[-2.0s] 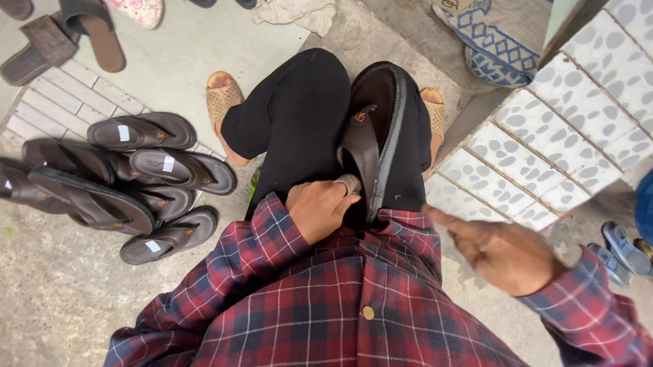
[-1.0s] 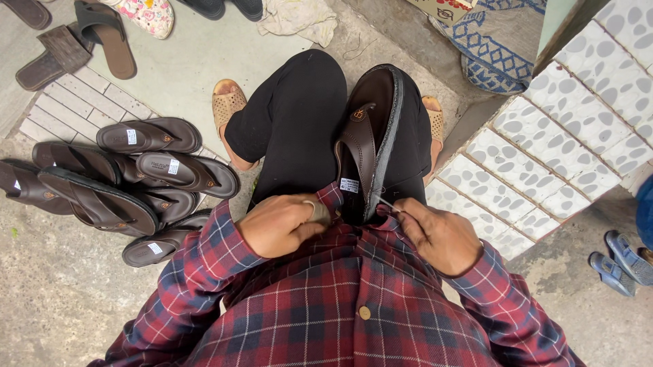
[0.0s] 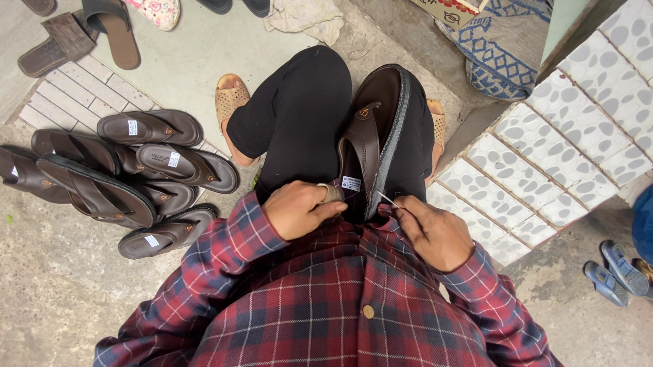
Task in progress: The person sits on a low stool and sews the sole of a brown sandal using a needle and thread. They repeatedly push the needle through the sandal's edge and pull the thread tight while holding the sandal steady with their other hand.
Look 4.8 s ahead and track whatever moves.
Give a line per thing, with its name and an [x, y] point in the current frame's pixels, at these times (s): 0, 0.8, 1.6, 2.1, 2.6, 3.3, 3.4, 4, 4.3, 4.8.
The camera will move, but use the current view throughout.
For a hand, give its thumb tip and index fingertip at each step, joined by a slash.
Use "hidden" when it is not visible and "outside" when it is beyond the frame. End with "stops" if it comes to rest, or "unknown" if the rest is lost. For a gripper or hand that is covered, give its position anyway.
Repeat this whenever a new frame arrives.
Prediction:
wooden-handled sewing awl: [400, 209] [393, 193] [402, 182] [418, 197] [420, 187] [424, 188] [425, 176] [406, 197] stops
thin sewing thread: [382, 197] [358, 177] [338, 164] [333, 163] [382, 170] [337, 153] [308, 173] [289, 195] [288, 194] hidden
left hand: [343, 206]/[323, 212] [317, 123]/[335, 146] [323, 114]/[342, 135] [327, 115]/[345, 138] [408, 122]/[401, 141] [346, 81]/[345, 115] [310, 124]/[286, 122] [359, 212]/[349, 211] [362, 218]/[355, 212] [369, 224]/[351, 221]
right hand: [403, 216]/[395, 210] [383, 199]/[380, 183] [389, 188]/[393, 164] [396, 203]/[390, 184] [400, 202]/[390, 196] [403, 194]/[395, 182] [421, 186]/[421, 153] [406, 206]/[385, 184] [409, 203]/[384, 183] [419, 209]/[399, 196]

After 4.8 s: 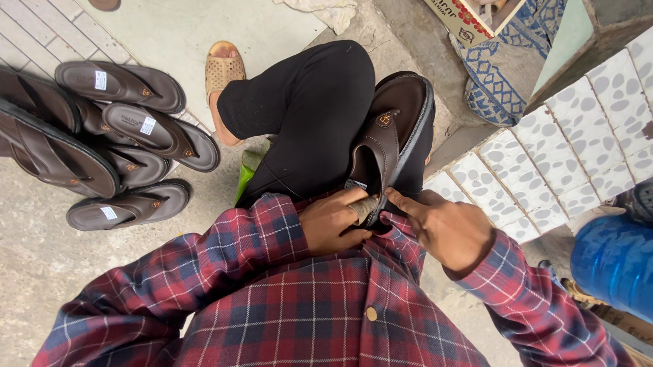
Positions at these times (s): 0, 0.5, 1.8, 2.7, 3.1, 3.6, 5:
wooden-handled sewing awl: [408, 208] [406, 206] [404, 208] [408, 209] [425, 225] [411, 222] [425, 190]
thin sewing thread: hidden hidden hidden hidden [397, 202] [396, 203] [360, 153]
left hand: [370, 233]/[349, 227] [371, 240]/[355, 227] [364, 215]/[349, 213] [368, 194]/[356, 190] [357, 200]/[344, 206] [362, 215]/[344, 217] [380, 71]/[376, 93]
right hand: [418, 224]/[398, 208] [404, 208]/[386, 191] [397, 208]/[383, 192] [415, 214]/[388, 195] [433, 236]/[414, 216] [407, 231]/[400, 221] [398, 201]/[395, 196]

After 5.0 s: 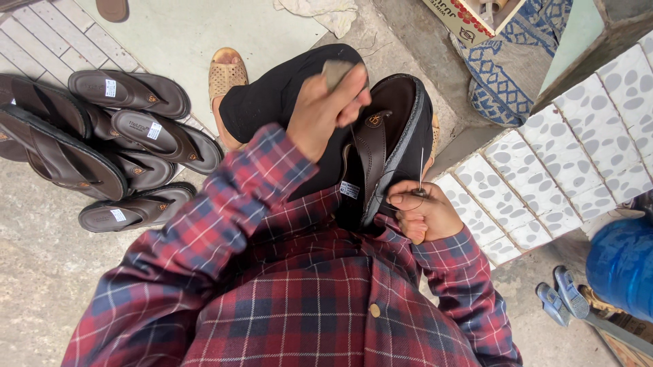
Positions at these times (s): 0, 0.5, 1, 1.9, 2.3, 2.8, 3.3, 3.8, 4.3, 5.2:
wooden-handled sewing awl: [420, 191] [415, 190] [404, 213] [400, 208] [395, 204] [397, 205] [400, 204] [397, 206] [396, 203] [449, 209]
thin sewing thread: [347, 153] [362, 127] [335, 155] [332, 153] [333, 153] [338, 153] [336, 153] [355, 181] [357, 185] [400, 194]
left hand: [362, 70]/[361, 93] [396, 38]/[383, 61] [357, 218]/[355, 211] [363, 234]/[356, 217] [362, 236]/[342, 227] [365, 234]/[345, 223] [363, 231]/[344, 224] [346, 189]/[336, 194] [363, 188]/[359, 192] [354, 186]/[350, 191]
right hand: [393, 202]/[390, 197] [386, 199]/[387, 199] [400, 222]/[388, 197] [404, 214]/[377, 192] [395, 207]/[374, 192] [390, 209]/[375, 190] [390, 205]/[382, 188] [391, 210]/[377, 193] [392, 208]/[374, 193] [457, 218]/[430, 194]

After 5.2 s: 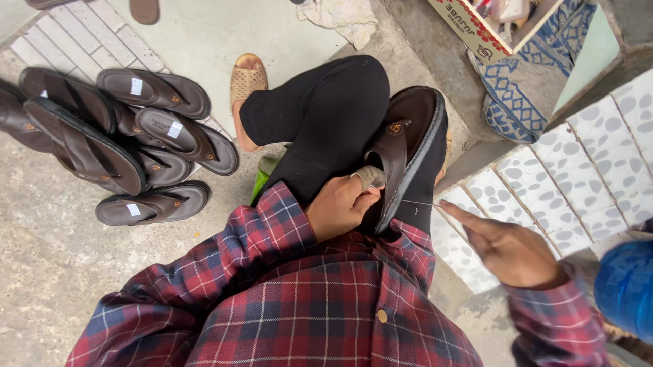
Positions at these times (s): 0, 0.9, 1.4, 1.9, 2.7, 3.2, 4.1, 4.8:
wooden-handled sewing awl: [464, 220] [418, 227] [418, 226] [478, 226] [437, 203] [446, 203] [424, 212] [426, 213]
thin sewing thread: [416, 203] [409, 209] [403, 209] [423, 206] [371, 168] [366, 172] [319, 172] [331, 184]
left hand: [373, 192]/[368, 197] [362, 246]/[372, 232] [367, 220]/[351, 212] [368, 204]/[366, 210] [419, 111]/[400, 136] [380, 100]/[359, 129] [380, 229]/[371, 223] [383, 249]/[372, 234]
right hand: [472, 229]/[446, 204] [419, 235]/[413, 224] [417, 229]/[410, 221] [476, 233]/[477, 203] [409, 211]/[404, 205] [427, 198]/[420, 187] [430, 224]/[405, 197] [425, 216]/[405, 201]

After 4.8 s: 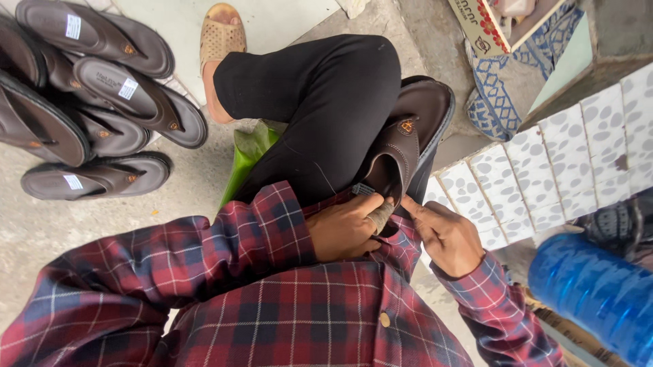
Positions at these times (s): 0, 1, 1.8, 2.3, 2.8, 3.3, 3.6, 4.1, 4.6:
brown leather thong sandal: [404, 148] [402, 149] [401, 148] [403, 159] [407, 159] [408, 165] [406, 163] [397, 164] [397, 169]
wooden-handled sewing awl: [421, 215] [414, 212] [411, 210] [419, 223] [426, 222] [432, 229] [429, 230] [444, 233] [444, 233]
thin sewing thread: [324, 176] [321, 174] [320, 177] [321, 187] [334, 172] [374, 112] [377, 105] [401, 212] [399, 217]
left hand: [376, 249]/[364, 232] [376, 247]/[359, 232] [374, 247]/[362, 229] [370, 236]/[359, 233] [374, 208]/[373, 206] [423, 188]/[437, 173] [421, 185]/[428, 172] [398, 175]/[390, 168] [398, 178]/[389, 169]
right hand: [419, 217]/[400, 200] [410, 212]/[397, 194] [401, 208]/[392, 194] [409, 220]/[407, 206] [407, 215]/[410, 201] [413, 219]/[442, 203] [412, 238]/[421, 238] [402, 239]/[411, 224] [401, 239]/[397, 229]

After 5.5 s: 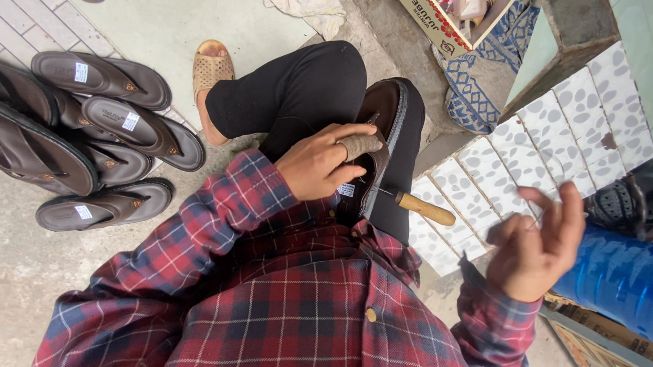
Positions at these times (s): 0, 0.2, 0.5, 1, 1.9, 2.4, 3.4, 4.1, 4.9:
wooden-handled sewing awl: [421, 207] [418, 206] [403, 204] [511, 205] [417, 196] [406, 215] [400, 206] [424, 225] [431, 223]
thin sewing thread: [469, 175] [460, 177] [448, 178] [429, 181] [393, 183] [402, 173] [394, 177] [394, 189] [388, 201]
left hand: [360, 170]/[338, 170] [380, 196]/[390, 156] [367, 203]/[372, 170] [362, 203]/[352, 177] [377, 183]/[378, 165] [376, 190]/[387, 163] [370, 166]/[347, 164] [365, 166]/[343, 166] [359, 171]/[338, 171]
right hand: [523, 221]/[569, 187] [420, 217]/[418, 207] [397, 214]/[379, 187] [502, 221]/[484, 178] [397, 192]/[400, 185] [394, 219]/[393, 203] [393, 209]/[389, 198] [402, 221]/[401, 212] [415, 224]/[414, 214]

